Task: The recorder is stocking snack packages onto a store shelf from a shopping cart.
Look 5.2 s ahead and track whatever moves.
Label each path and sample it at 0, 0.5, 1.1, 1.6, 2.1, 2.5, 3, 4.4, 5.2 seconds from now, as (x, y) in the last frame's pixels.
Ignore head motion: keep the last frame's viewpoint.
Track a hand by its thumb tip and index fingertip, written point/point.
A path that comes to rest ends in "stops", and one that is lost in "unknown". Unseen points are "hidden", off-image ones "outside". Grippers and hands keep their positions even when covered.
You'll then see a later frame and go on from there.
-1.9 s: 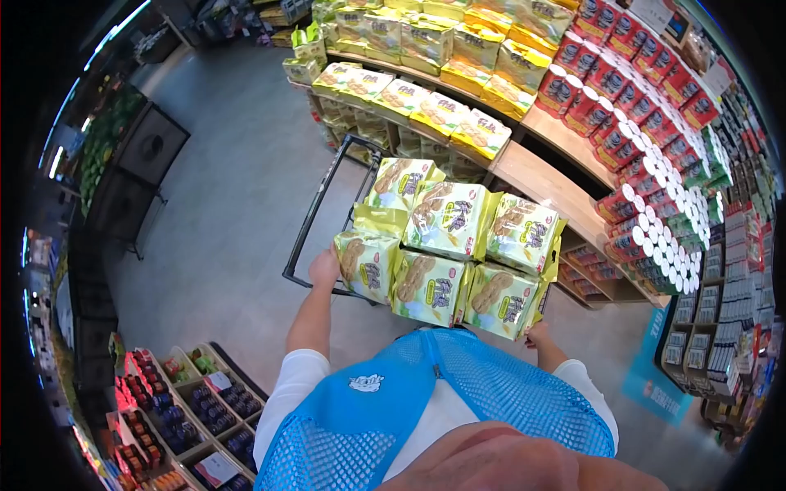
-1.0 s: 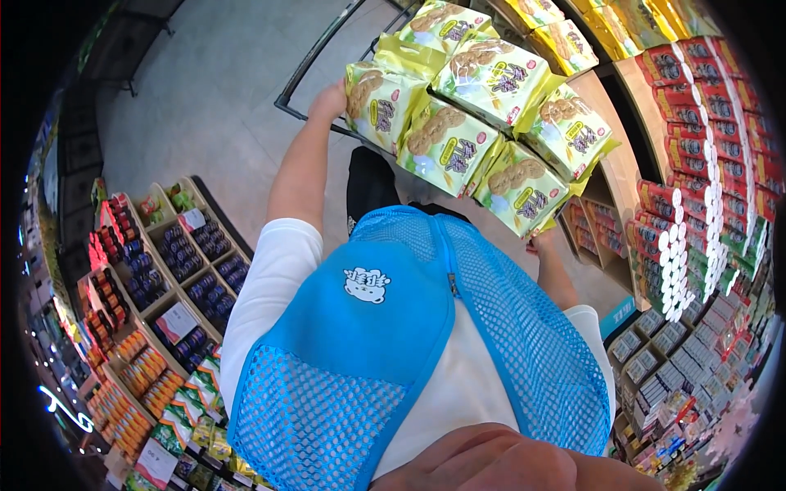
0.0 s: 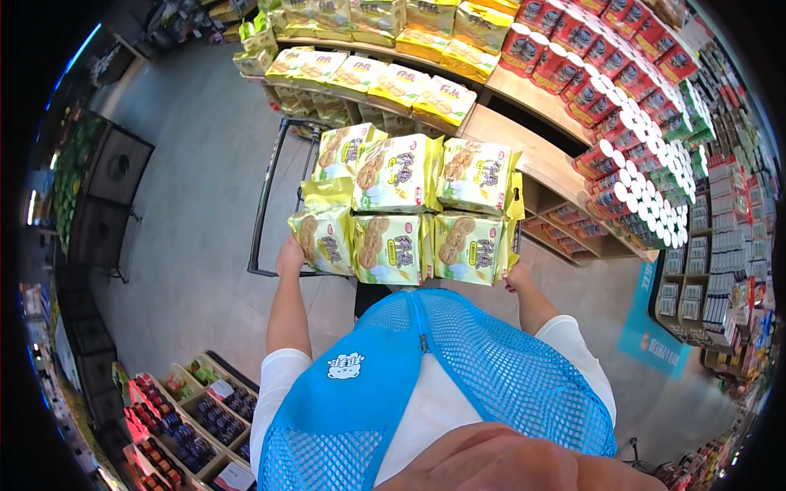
black wire shopping cart: (387, 211) (384, 212) (380, 210) (379, 214) (381, 214) (374, 208) (364, 207) (339, 190) (342, 174)
left hand: (292, 232)/(295, 242) (285, 233)/(288, 245) (289, 238)/(293, 248) (291, 244)/(296, 256) (292, 234)/(297, 246) (285, 223)/(289, 235) (277, 215)/(281, 226) (258, 195)/(261, 208) (256, 183)/(259, 196)
right hand: (505, 268)/(511, 271) (499, 263)/(506, 265) (505, 260)/(513, 261) (509, 263)/(515, 263) (508, 269)/(511, 271) (499, 269)/(501, 274) (485, 274)/(490, 275) (464, 265)/(468, 269) (455, 259)/(467, 256)

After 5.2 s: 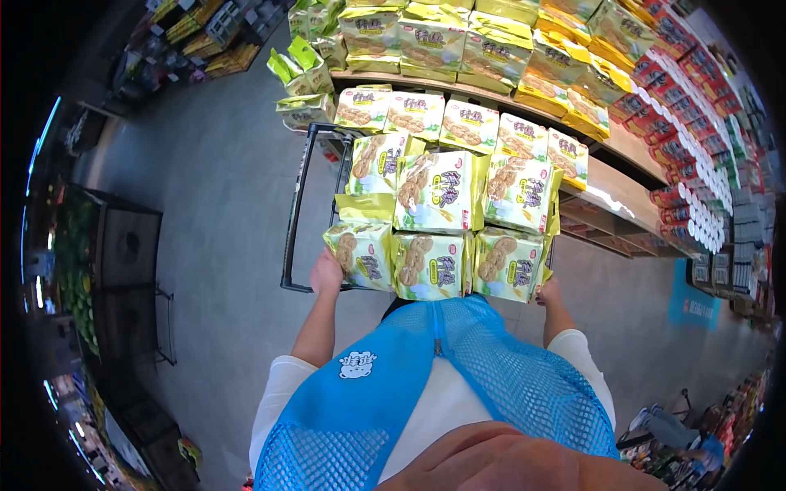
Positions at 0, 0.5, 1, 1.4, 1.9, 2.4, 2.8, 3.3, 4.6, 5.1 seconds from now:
black wire shopping cart: (420, 221) (405, 206) (399, 204) (394, 205) (392, 211) (400, 210) (400, 212) (407, 207) (391, 206) (383, 205)
green and yellow biscuit package: (436, 191) (436, 191) (436, 191) (436, 191) (436, 191) (436, 191) (436, 191) (436, 191) (437, 176) (438, 161)
left hand: (327, 248)/(330, 259) (316, 230)/(320, 241) (310, 228)/(313, 239) (300, 227)/(303, 238) (303, 234)/(308, 245) (311, 235)/(316, 246) (310, 235)/(317, 247) (313, 227)/(327, 241) (317, 234)/(317, 244) (326, 172)/(323, 174)
right hand: (535, 287)/(543, 281) (528, 276)/(520, 283) (519, 263)/(512, 271) (509, 265)/(504, 267) (515, 264)/(511, 269) (525, 265)/(520, 271) (522, 270)/(519, 272) (533, 266)/(528, 268) (452, 188)/(454, 194) (461, 164)/(460, 172)

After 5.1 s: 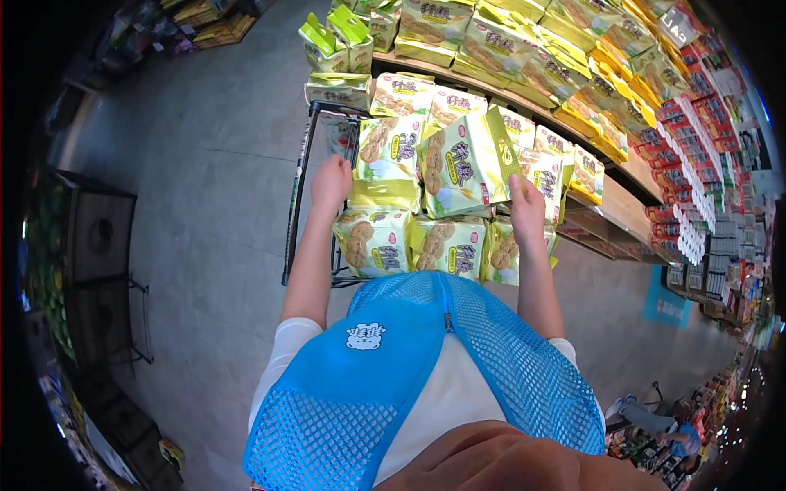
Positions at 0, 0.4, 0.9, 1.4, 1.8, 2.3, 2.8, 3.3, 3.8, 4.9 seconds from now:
black wire shopping cart: (420, 209) (416, 217) (409, 221) (406, 218) (402, 219) (411, 216) (421, 201) stops
green and yellow biscuit package: (467, 164) (459, 154) (425, 87) (406, 82) (408, 88) (409, 64) stops
green and yellow biscuit package: (447, 248) (447, 248) (447, 248) (447, 248) (447, 248) (447, 248) (447, 248) (439, 232) (440, 232) (438, 193)
left hand: (347, 163)/(342, 164) (355, 149)/(346, 160) (360, 162)/(354, 175) (362, 170)/(357, 181) (359, 172)/(353, 185) (359, 153)/(353, 165) (348, 144)/(333, 142) (370, 234)/(352, 202) (358, 259)/(351, 220) (409, 202)/(399, 176)
right hand: (512, 177)/(504, 184) (520, 162)/(514, 164) (479, 73)/(477, 73) (429, 77)/(470, 69) (433, 94)/(452, 93) (486, 136)/(488, 132) (474, 224)/(473, 221) (460, 202)/(461, 200) (451, 209)/(453, 205) (455, 213)/(465, 190)

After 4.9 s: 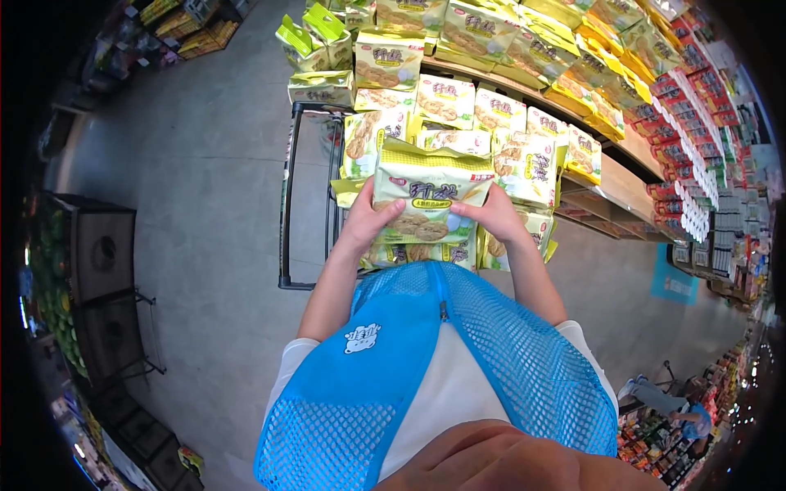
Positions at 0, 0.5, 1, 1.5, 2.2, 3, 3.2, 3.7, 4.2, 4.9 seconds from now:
green and yellow biscuit package: (430, 193) (480, 81) (451, 88) (457, 83) (455, 68) stops
green and yellow biscuit package: (454, 142) (454, 142) (454, 142) (454, 142) (454, 142) (462, 128) (456, 129) (427, 162) (442, 168) (543, 90)
left hand: (404, 201)/(393, 175) (406, 210)/(382, 181) (409, 227)/(385, 198) (409, 223)/(386, 191) (401, 190)/(380, 161) (400, 177)/(378, 148) (396, 167)/(368, 132) (389, 182)/(379, 161) (404, 199)/(388, 172) (437, 224)/(425, 200)
right hand: (452, 206)/(461, 181) (495, 98)/(507, 93) (463, 97)/(477, 94) (476, 100)/(493, 102) (482, 187)/(486, 184) (476, 157)/(477, 157) (480, 162)/(480, 160) (464, 174)/(481, 153) (456, 192)/(466, 163) (554, 105)/(565, 101)

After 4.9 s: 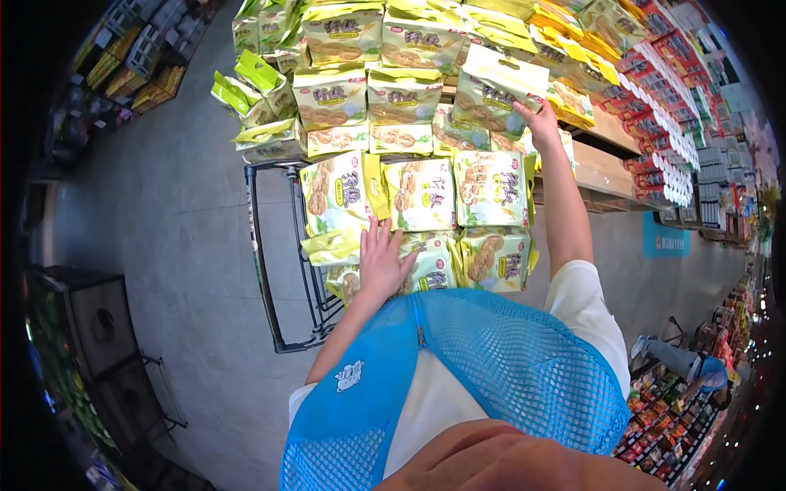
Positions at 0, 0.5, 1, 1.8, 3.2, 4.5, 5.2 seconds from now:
green and yellow biscuit package: (497, 93) (468, 99) stops
green and yellow biscuit package: (426, 264) (426, 264) (426, 264) (426, 274) (414, 260) (429, 123) (409, 53)
left hand: (413, 252)/(397, 229) (412, 260)/(397, 238) (410, 256)/(400, 240) (419, 277)/(410, 236) (391, 253)/(374, 223) (345, 174)/(330, 159) (349, 137)/(340, 113)
right hand: (512, 102)/(523, 94) (477, 105)/(483, 105) (483, 126)/(491, 117) (456, 237)/(454, 229) (437, 236)/(448, 202) (474, 134)/(487, 113) (464, 63)/(480, 48)

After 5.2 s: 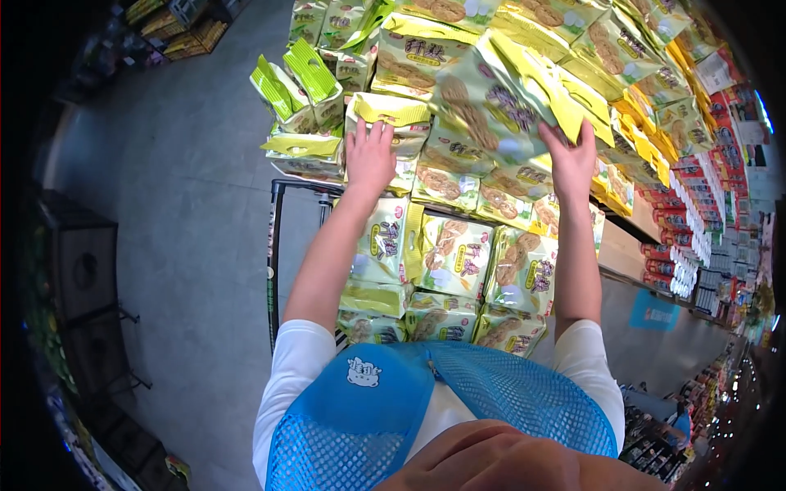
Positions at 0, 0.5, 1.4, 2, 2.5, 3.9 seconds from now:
green and yellow biscuit package: (501, 104) (418, 56) (537, 35) hidden hidden hidden
green and yellow biscuit package: (371, 328) (371, 328) (371, 328) (371, 328) (371, 328) (381, 291)
left hand: (389, 151)/(387, 123) (391, 155)/(390, 124) (361, 155)/(366, 149) (358, 264)/(345, 245) (367, 277)/(357, 252) (329, 280)/(324, 278)
right hand: (540, 121)/(558, 109) (450, 66)/(472, 57) (568, 24)/(577, 30) (541, 74)/(568, 74) (429, 282)/(433, 266) (421, 291)/(428, 257)

